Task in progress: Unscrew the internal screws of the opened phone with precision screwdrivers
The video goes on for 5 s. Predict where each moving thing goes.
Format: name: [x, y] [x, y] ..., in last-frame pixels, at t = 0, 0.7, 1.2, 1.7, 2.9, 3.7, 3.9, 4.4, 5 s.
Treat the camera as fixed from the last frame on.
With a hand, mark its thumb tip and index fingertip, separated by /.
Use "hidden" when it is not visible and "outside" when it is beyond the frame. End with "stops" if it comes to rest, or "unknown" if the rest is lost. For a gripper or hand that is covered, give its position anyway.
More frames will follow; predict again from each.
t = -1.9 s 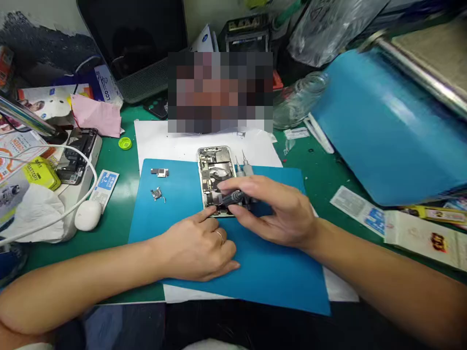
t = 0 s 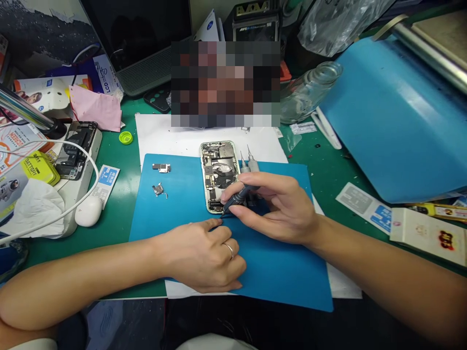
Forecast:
dark precision screwdriver: [236, 198] [258, 186] [254, 187] [237, 185] [225, 194] [222, 194] stops
left hand: [244, 281]/[223, 261] [239, 263]/[220, 264] [237, 261]/[221, 263] [241, 255]/[219, 246] [241, 264]/[213, 246] stops
right hand: [231, 208]/[236, 180] [243, 197]/[279, 160] [242, 196]/[282, 164] [224, 192]/[253, 167] [221, 200]/[233, 176] [222, 201]/[233, 179] [221, 202]/[232, 180] [219, 201]/[229, 180] [216, 203]/[225, 185]

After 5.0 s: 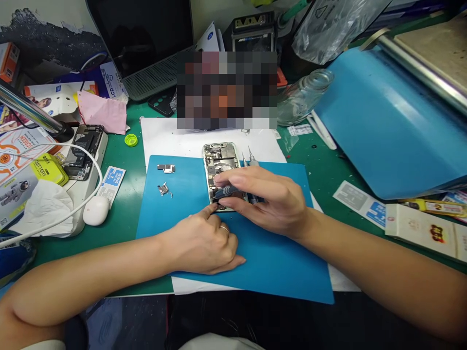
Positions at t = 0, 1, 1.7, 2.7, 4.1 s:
dark precision screwdriver: [226, 193] [220, 192] [222, 191] [225, 185] [240, 189]
left hand: [247, 260]/[217, 243] [246, 260]/[217, 243] [246, 261]/[217, 243] [246, 260]/[216, 244] [234, 249]/[227, 236]
right hand: [221, 200]/[231, 180] [221, 194]/[219, 182] [226, 191]/[220, 181] [223, 192]/[223, 170] [227, 198]/[227, 169]

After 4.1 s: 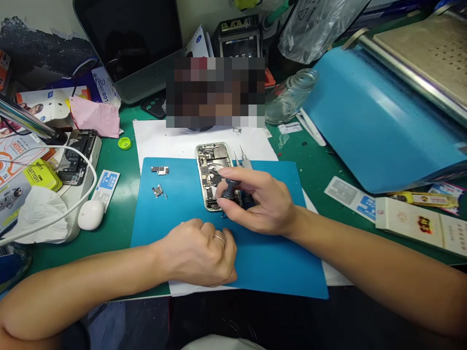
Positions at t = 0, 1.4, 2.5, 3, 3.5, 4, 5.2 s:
dark precision screwdriver: [230, 190] [225, 188] [239, 181] [263, 163] [297, 172] [260, 179] [256, 181]
left hand: [228, 249]/[222, 237] [226, 241]/[221, 221] [228, 240]/[224, 219] [227, 240]/[226, 216] [223, 235]/[225, 212] [225, 234]/[221, 211] [231, 238]/[214, 223]
right hand: [219, 199]/[215, 171] [216, 198]/[209, 175] [226, 190]/[227, 164] [246, 172]/[276, 135] [274, 175]/[269, 160] [259, 196]/[251, 177] [253, 195]/[250, 193]

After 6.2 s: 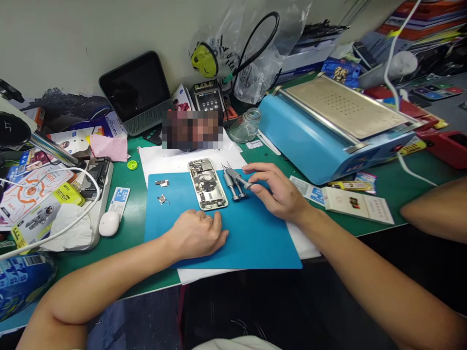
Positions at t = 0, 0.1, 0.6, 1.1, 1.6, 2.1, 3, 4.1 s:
silver-gray precision screwdriver: [238, 178] [238, 177] [253, 194] [250, 219] [215, 186] [232, 172] [224, 177] [224, 177]
left hand: [228, 233]/[215, 220] [228, 233]/[216, 219] [232, 224]/[227, 196] [231, 222]/[220, 224] [225, 209]/[216, 215] [217, 207]/[209, 173] [214, 206]/[209, 174] [214, 207]/[205, 176]
right hand: [252, 187]/[248, 183] [253, 186]/[249, 183] [281, 204]/[273, 202] [293, 222]/[272, 213] [219, 197]/[223, 164] [229, 184]/[243, 160] [223, 190]/[232, 164] [222, 190]/[229, 163]

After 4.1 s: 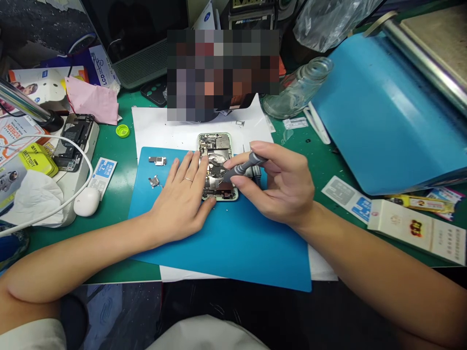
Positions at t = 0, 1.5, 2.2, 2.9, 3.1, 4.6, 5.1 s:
silver-gray precision screwdriver: [240, 169] [224, 183] [222, 185] [215, 190] [215, 187] [221, 183] [223, 178]
right hand: [230, 182]/[255, 146] [218, 194]/[234, 169] [218, 195]/[230, 174] [211, 198]/[215, 185] [214, 193]/[214, 181] [218, 191]/[220, 174] [215, 191]/[220, 166]

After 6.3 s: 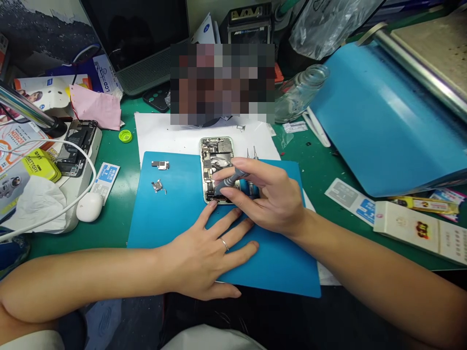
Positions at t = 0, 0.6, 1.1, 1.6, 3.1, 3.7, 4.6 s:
silver-gray precision screwdriver: [229, 181] [228, 181] [228, 184] [227, 187] [234, 186] [244, 175] [250, 174]
right hand: [223, 192]/[230, 164] [224, 193]/[232, 165] [223, 195]/[233, 166] [221, 198]/[227, 171] [227, 196]/[248, 165] [234, 186]/[251, 156] [236, 186]/[257, 151]

